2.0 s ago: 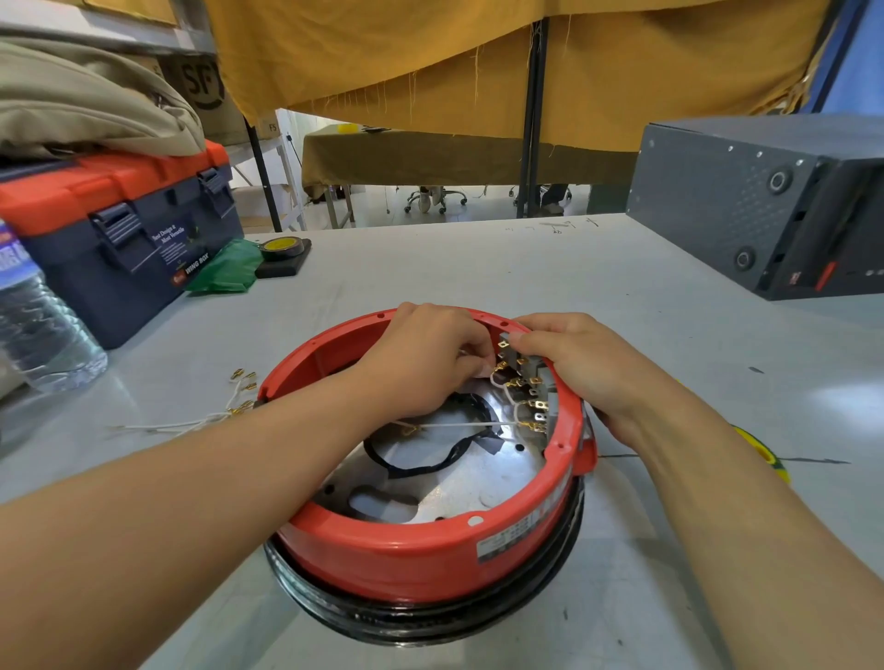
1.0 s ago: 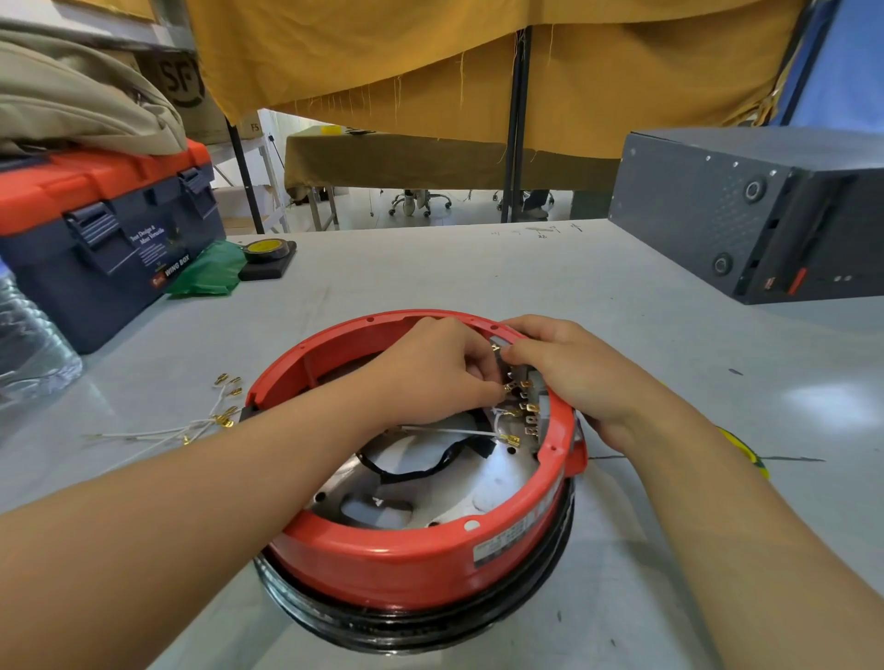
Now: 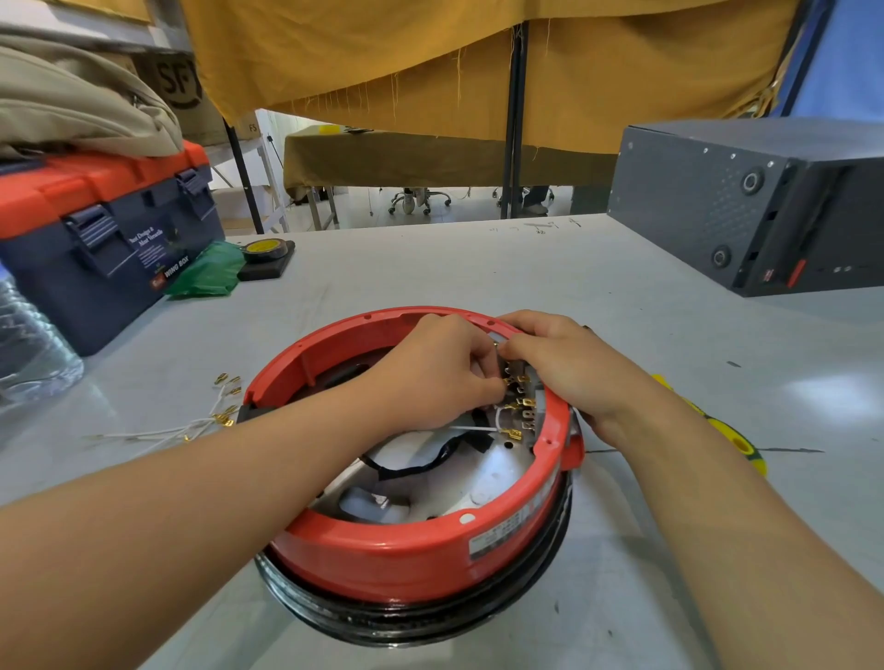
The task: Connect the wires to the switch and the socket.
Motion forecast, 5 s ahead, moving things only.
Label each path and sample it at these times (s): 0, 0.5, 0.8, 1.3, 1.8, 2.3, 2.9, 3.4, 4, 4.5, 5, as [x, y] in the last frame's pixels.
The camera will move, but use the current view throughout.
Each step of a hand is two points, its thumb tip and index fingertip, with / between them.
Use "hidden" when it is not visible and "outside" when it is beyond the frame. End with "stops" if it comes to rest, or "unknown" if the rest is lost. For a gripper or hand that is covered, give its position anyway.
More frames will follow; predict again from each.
white wire with brass terminals: [497, 407] [494, 394] [493, 394] [494, 394] [496, 393] [498, 395] [499, 392] stops
left hand: [496, 382]/[494, 395] [485, 371]/[500, 386] [490, 372]/[497, 384] [484, 376]/[496, 382] [491, 379]/[498, 385] [492, 375]/[504, 381] [489, 372]/[499, 375] [493, 379]/[498, 381] [494, 383]/[494, 389] [494, 382]/[486, 384] [490, 380]/[485, 389]
right hand: [498, 341]/[471, 337] [500, 345]/[473, 340] [498, 343]/[471, 340] [496, 344]/[469, 340] [499, 345]/[472, 335] [500, 346]/[468, 334] [493, 355]/[496, 342] [487, 336]/[491, 334] [492, 341]/[480, 340] stops

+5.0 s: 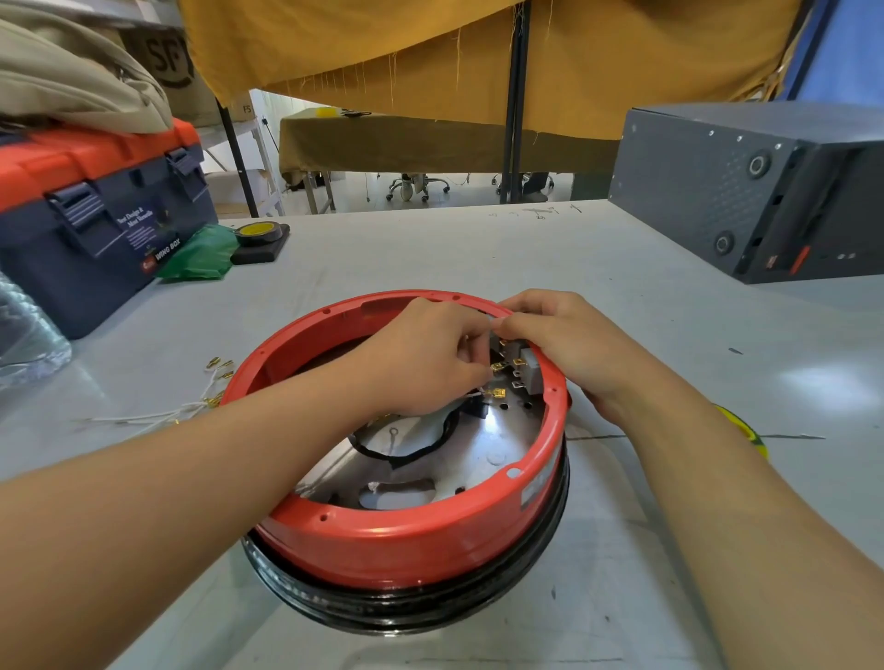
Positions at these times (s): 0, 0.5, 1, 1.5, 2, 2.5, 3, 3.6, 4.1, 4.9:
left hand: [488, 365]/[483, 374] [486, 367]/[486, 374] [475, 362]/[496, 366] [484, 361]/[494, 368] [483, 359]/[493, 368] [484, 360]/[489, 369] [483, 359]/[490, 368] [483, 359]/[493, 367] [489, 370]/[497, 372] [505, 381]/[496, 383]
right hand: [491, 323]/[479, 324] [495, 323]/[477, 321] [490, 321]/[480, 322] [490, 320]/[477, 320] [491, 319]/[476, 321] [493, 320]/[473, 323] [498, 316]/[475, 299] [499, 316]/[465, 318] [496, 326]/[492, 324] [494, 321]/[493, 316]

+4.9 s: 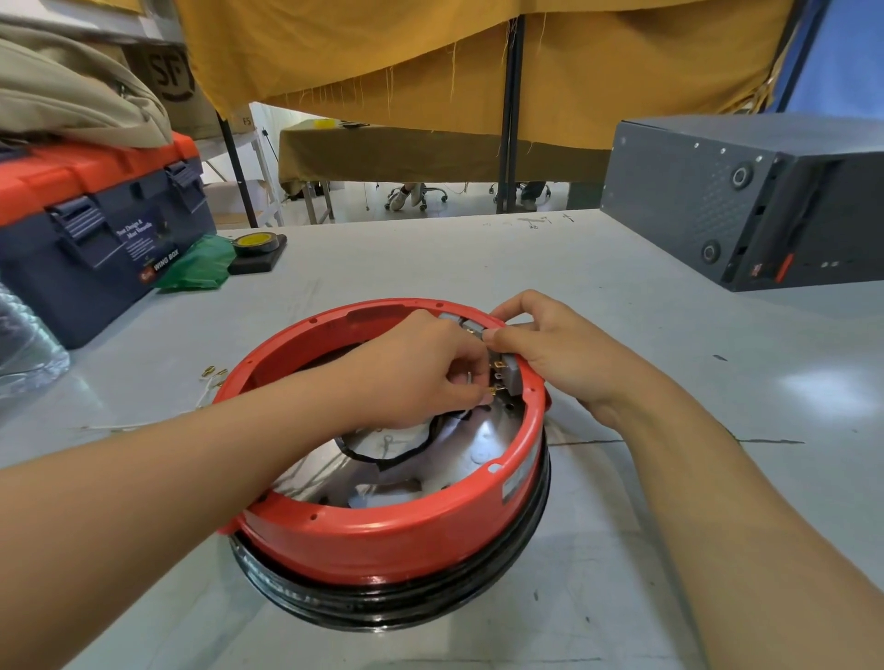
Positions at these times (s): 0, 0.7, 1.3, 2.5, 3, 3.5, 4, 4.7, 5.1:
left hand: [492, 388]/[484, 390] [490, 381]/[476, 394] [492, 384]/[476, 395] [497, 386]/[484, 391] [479, 378]/[489, 384] stops
right hand: [482, 330]/[481, 325] [481, 332]/[480, 325] [482, 332]/[479, 326] [481, 330]/[478, 324] [481, 330]/[478, 325] [480, 327]/[479, 324] [481, 339]/[459, 331] stops

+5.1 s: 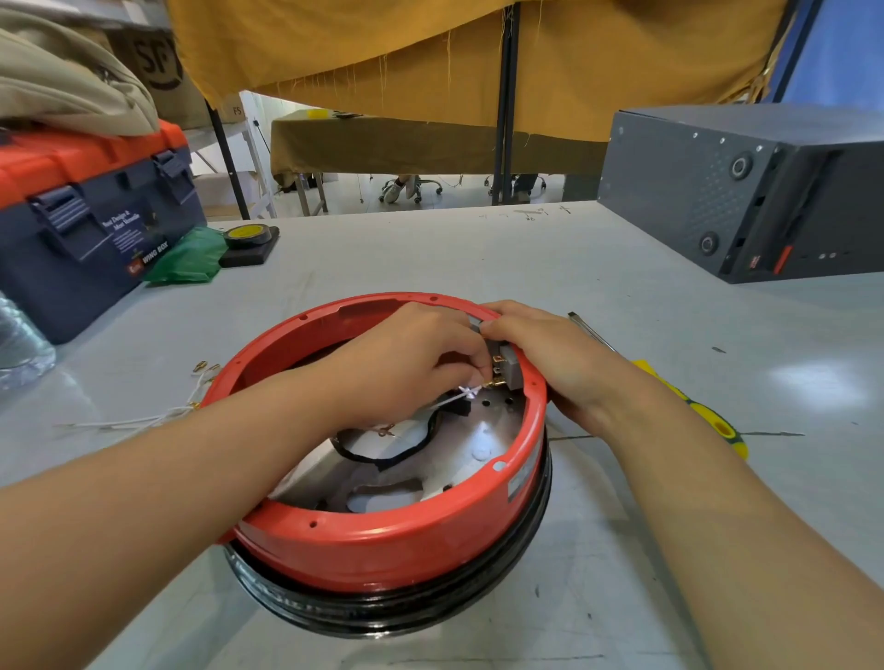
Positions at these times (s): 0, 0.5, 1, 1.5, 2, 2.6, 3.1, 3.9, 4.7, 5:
round red and black appliance base: [380, 459] [379, 459] [378, 458] [390, 456] [407, 456] [428, 453] [431, 454] [414, 450] [370, 446] [378, 447]
white wire with brass terminals: [492, 367] [496, 369] [497, 367] [440, 369] stops
white wire with brass terminals: [197, 384] [197, 384] [197, 384] [197, 384] [197, 384] [207, 389] [153, 368] [202, 338] [400, 363] [414, 372]
left hand: [483, 370]/[490, 376] [495, 375]/[481, 383] [487, 375]/[490, 379] [380, 328]/[391, 319] [243, 345]/[275, 328] [205, 385]/[221, 377] [174, 358]/[177, 356] [221, 303]/[233, 290] [393, 331]/[407, 320] [411, 345]/[415, 346]
right hand: [479, 331]/[452, 324] [479, 335]/[452, 324] [482, 332]/[452, 324] [492, 332]/[462, 313] [482, 329]/[458, 309] [478, 329]/[450, 309] [479, 327]/[448, 311] [477, 329]/[451, 311] [462, 317]/[452, 308] [458, 296]/[458, 314]

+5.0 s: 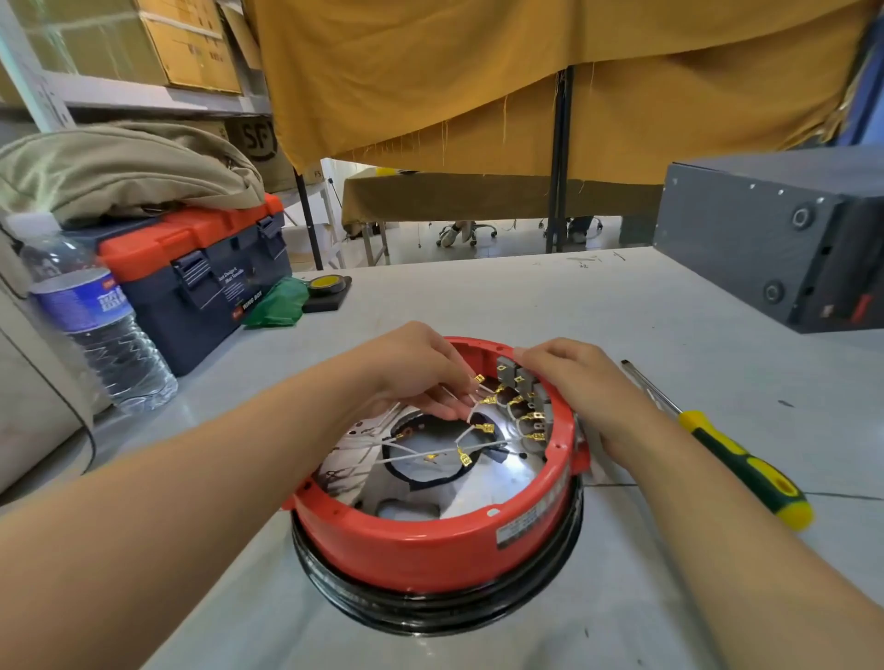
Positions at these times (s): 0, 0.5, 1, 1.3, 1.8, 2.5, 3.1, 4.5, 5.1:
white wire with brass terminals: [471, 413] [476, 418] [478, 424] [483, 424] [484, 424] [491, 419] stops
left hand: [468, 388]/[472, 390] [476, 389]/[482, 390] [477, 397]/[485, 400] [483, 398]/[489, 401] [485, 397]/[491, 398] [490, 395]/[494, 395] [484, 389]/[493, 390] [491, 388]/[499, 397] [490, 383]/[489, 392]
right hand: [511, 346]/[511, 362] [512, 365]/[492, 342] [506, 368]/[488, 360] [508, 366]/[488, 362] [508, 368]/[490, 364] [508, 366]/[491, 363] [509, 366]/[489, 367] [512, 368]/[487, 363] [506, 365]/[506, 361]

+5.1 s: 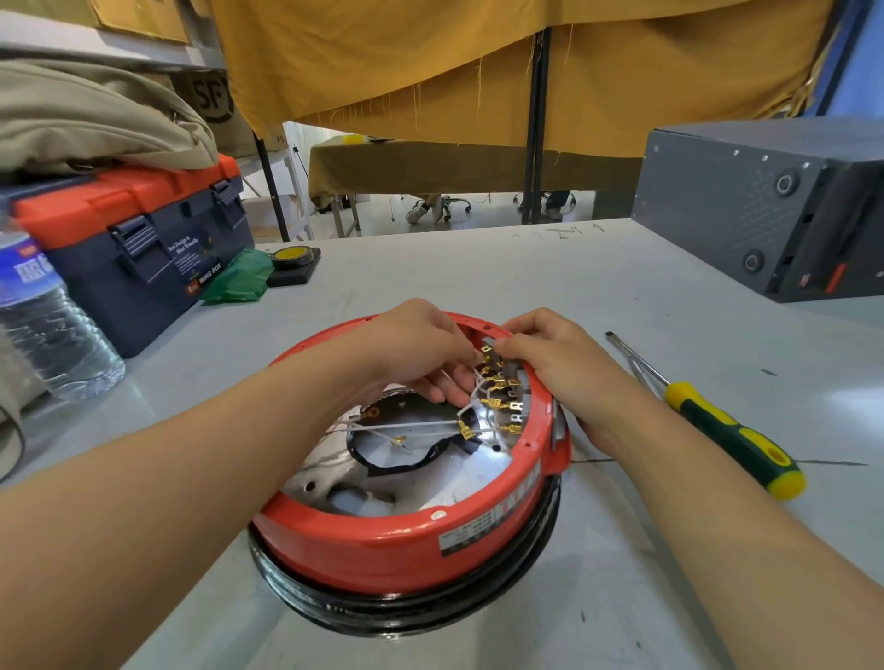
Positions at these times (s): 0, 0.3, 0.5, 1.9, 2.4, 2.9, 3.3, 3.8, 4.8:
left hand: [474, 357]/[473, 367] [475, 364]/[480, 365] [494, 374]/[494, 377] [497, 370]/[486, 377] [494, 373]/[484, 379] [500, 372]/[488, 375] [492, 367]/[494, 375] [482, 367]/[497, 372] [478, 364]/[488, 376]

